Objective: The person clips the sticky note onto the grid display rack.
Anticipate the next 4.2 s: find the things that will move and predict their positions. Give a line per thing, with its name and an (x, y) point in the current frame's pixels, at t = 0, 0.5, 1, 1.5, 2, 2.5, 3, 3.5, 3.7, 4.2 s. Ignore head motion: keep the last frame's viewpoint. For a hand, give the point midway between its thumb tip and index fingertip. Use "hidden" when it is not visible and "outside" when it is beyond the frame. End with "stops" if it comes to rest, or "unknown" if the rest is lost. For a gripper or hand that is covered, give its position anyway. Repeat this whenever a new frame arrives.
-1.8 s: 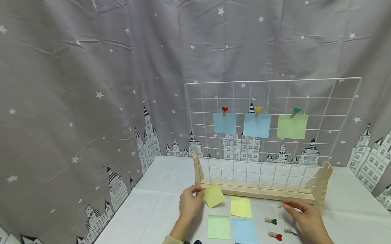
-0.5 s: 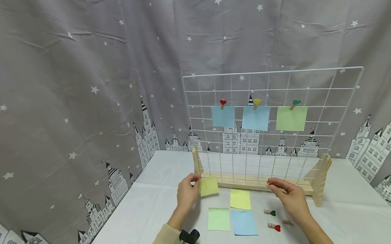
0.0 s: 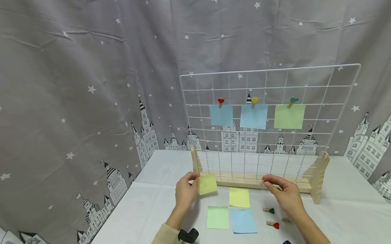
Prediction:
yellow sticky note: (208, 184) (207, 184) (208, 183) (208, 180) (210, 175) (210, 174) (210, 172) (210, 169) (210, 169) (209, 165)
wooden clip with red heart: (263, 181) (261, 182) (256, 180) (252, 178) (246, 174) (240, 168) (235, 163) (232, 161) (231, 160) (229, 155)
left hand: (191, 177) (191, 177) (190, 175) (190, 172) (192, 169) (192, 167) (193, 166) (192, 163) (192, 162) (192, 157)
right hand: (256, 178) (254, 179) (249, 177) (246, 175) (240, 170) (234, 165) (229, 160) (226, 158) (225, 157) (224, 153)

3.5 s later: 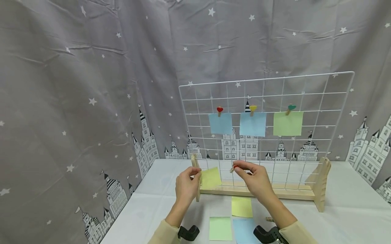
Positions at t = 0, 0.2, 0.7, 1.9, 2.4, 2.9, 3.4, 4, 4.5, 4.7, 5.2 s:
yellow sticky note: (211, 178) (211, 177) (210, 173) (212, 164) (211, 162) (210, 159) stops
wooden clip with red heart: (233, 169) (231, 167) (230, 163) (219, 151) (216, 149) (215, 149) (214, 148) (213, 148) stops
left hand: (193, 172) (193, 171) (193, 165) (195, 156) (194, 155) (194, 152) stops
right hand: (226, 165) (225, 164) (224, 160) (212, 148) (210, 146) (208, 145) (207, 146) (206, 146) (204, 147) stops

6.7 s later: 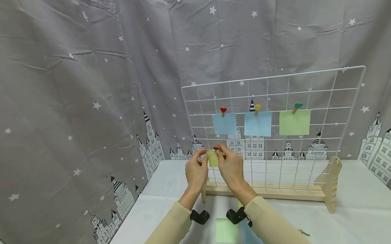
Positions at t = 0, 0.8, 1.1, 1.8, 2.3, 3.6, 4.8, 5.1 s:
left hand: (200, 152) (199, 158) (199, 165) (202, 175) (204, 180) (207, 195) (205, 200) (207, 204)
right hand: (209, 148) (210, 151) (213, 154) (222, 165) (231, 175) (262, 190) (284, 201) (287, 205)

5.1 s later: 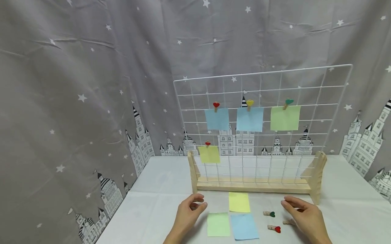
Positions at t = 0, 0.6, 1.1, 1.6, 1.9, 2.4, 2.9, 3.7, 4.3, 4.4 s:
green sticky note: (219, 224) (219, 224) (219, 224) (217, 224) (217, 224) (216, 221) (215, 218) (218, 213) (222, 209) (222, 208)
wooden clip with pale heart: (288, 222) (288, 222) (288, 222) (287, 222) (287, 222) (288, 214) (284, 211) (283, 198) (279, 193) (279, 191)
left hand: (199, 199) (204, 209) (204, 215) (202, 215) (202, 214) (200, 211) (200, 208) (203, 202) (207, 198) (207, 197)
right hand: (275, 199) (279, 206) (281, 214) (281, 219) (281, 219) (282, 214) (277, 209) (276, 196) (271, 188) (270, 186)

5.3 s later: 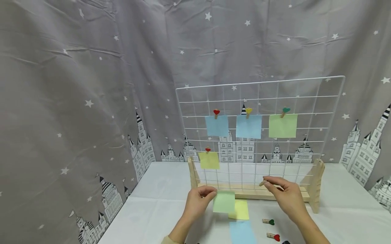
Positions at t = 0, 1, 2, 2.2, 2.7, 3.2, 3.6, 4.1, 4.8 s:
green sticky note: (224, 201) (230, 189) (234, 181) (234, 180) (235, 176) (236, 172) (235, 170) (234, 169) (234, 165)
wooden clip with pale heart: (263, 183) (249, 173) (243, 169) (243, 168) (240, 163) (239, 161) (238, 159) (236, 157) (235, 155)
left hand: (209, 191) (215, 179) (218, 171) (218, 170) (219, 166) (220, 161) (219, 160) (218, 160) (219, 156)
right hand: (255, 178) (243, 170) (237, 166) (237, 166) (235, 161) (234, 158) (233, 156) (231, 155) (230, 153)

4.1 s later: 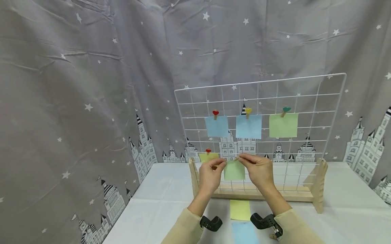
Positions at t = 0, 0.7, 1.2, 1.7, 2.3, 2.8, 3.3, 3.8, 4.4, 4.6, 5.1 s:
left hand: (219, 161) (219, 157) (219, 156) (220, 156) (219, 156) (220, 156) (219, 156) (218, 158) (218, 164) (218, 166) (217, 177)
right hand: (232, 156) (230, 153) (230, 152) (230, 152) (229, 152) (228, 151) (228, 149) (231, 150) (233, 153) (235, 155) (244, 162)

